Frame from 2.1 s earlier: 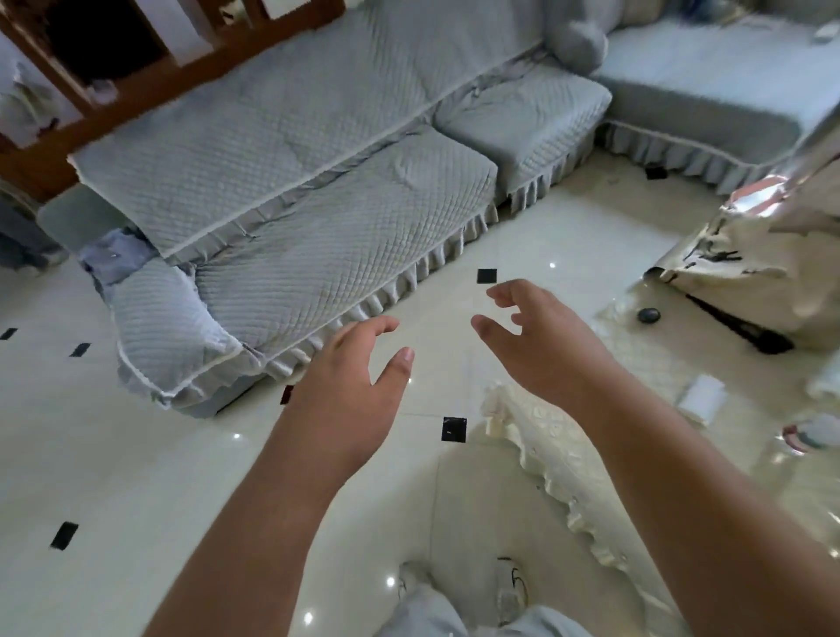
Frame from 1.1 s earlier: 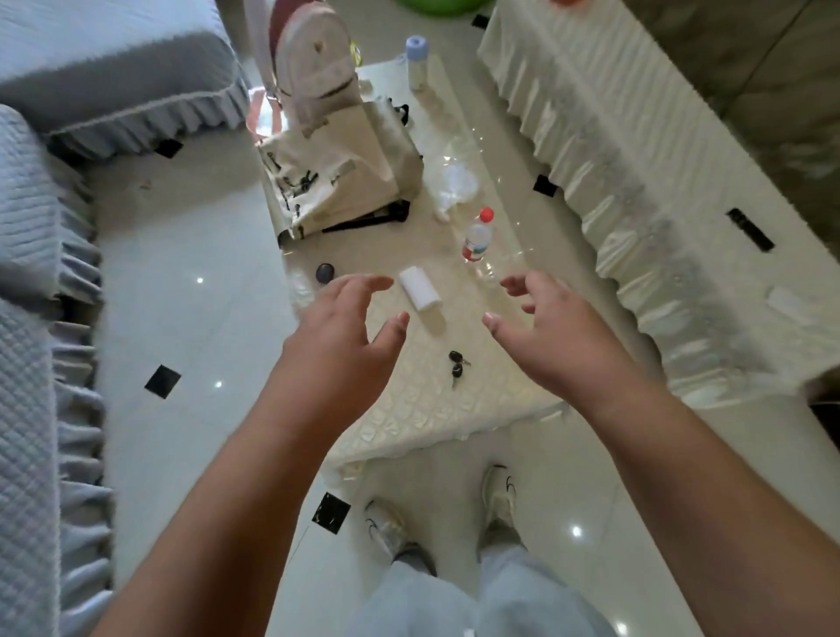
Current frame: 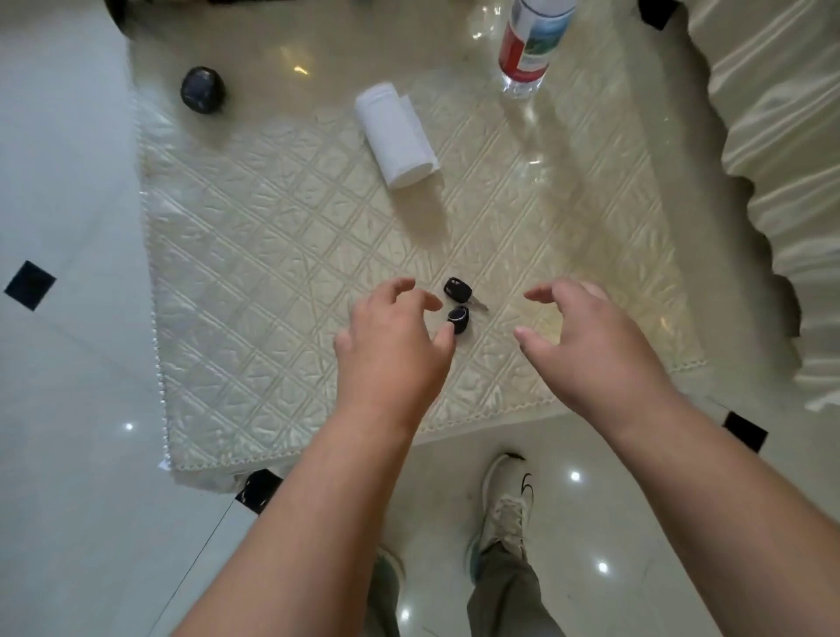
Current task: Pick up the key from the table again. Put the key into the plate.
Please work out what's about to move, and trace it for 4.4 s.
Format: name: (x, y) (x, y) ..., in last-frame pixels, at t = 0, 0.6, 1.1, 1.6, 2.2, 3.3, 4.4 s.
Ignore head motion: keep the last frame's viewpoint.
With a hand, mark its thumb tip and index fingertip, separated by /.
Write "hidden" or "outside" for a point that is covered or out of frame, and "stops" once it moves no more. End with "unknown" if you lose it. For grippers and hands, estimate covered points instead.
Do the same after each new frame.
black-headed key with metal ring: (458, 319) (456, 317) (410, 311) (390, 248) hidden hidden hidden
black-headed key: (459, 292) (459, 292) (449, 287) (443, 228) hidden hidden hidden
left hand: (452, 321)/(437, 301) (454, 304)/(451, 296) (408, 303)/(404, 294) (391, 238)/(382, 228) unknown
right hand: (520, 324)/(531, 290) (488, 304)/(490, 284) (450, 289)/(455, 283) (451, 228)/(452, 221) unknown

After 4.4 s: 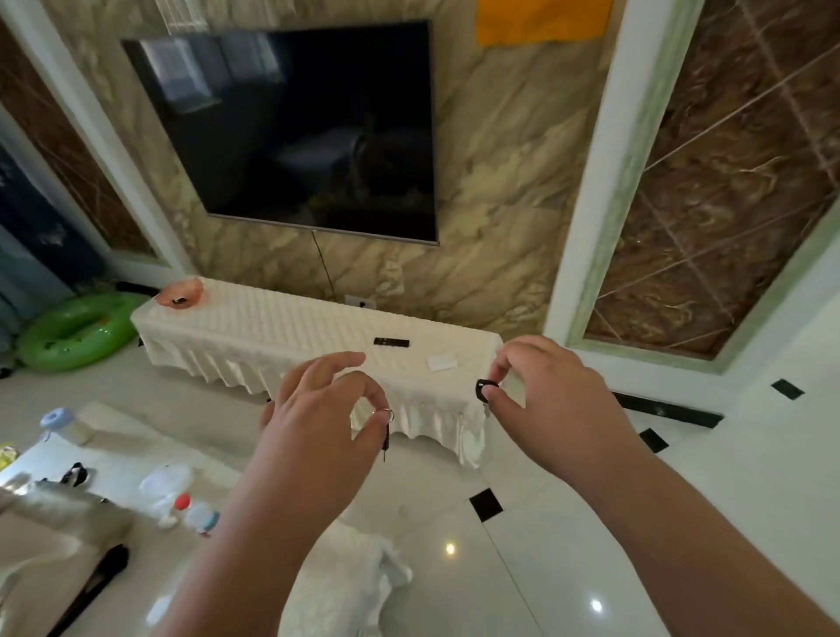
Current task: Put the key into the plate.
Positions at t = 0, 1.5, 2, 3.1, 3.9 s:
black-headed key with metal ring: (386, 436) (240, 254) (225, 233) (100, 228) (39, 202)
black-headed key: (486, 390) (263, 213) (237, 202) (114, 202) (51, 185)
left hand: (386, 414)/(385, 412) (237, 251)/(234, 248) (217, 228)/(215, 227) (96, 228)/(93, 225) (34, 202)/(31, 199)
right hand: (483, 386)/(493, 384) (263, 226)/(266, 222) (236, 213)/(238, 210) (118, 212)/(121, 210) (55, 193)/(58, 191)

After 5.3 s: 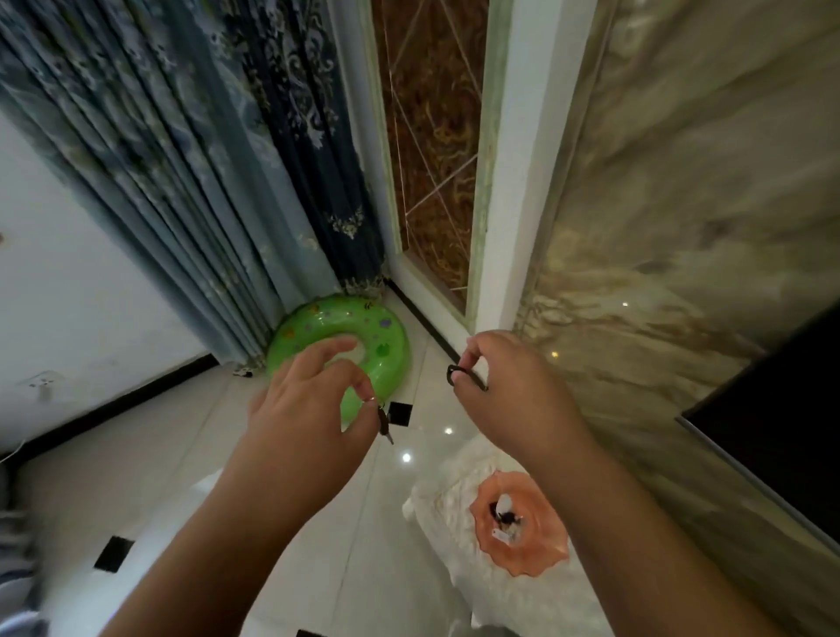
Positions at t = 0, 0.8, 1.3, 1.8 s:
black-headed key with metal ring: (383, 422) (484, 336) (527, 433) (523, 484)
black-headed key: (458, 376) (553, 375) (546, 483) (533, 522)
left hand: (377, 405)/(373, 400) (482, 341)/(481, 335) (522, 435)/(526, 430) (523, 482)/(523, 479)
right hand: (455, 370)/(462, 369) (556, 371)/(564, 378) (549, 481)/(555, 485) (532, 519)/(537, 523)

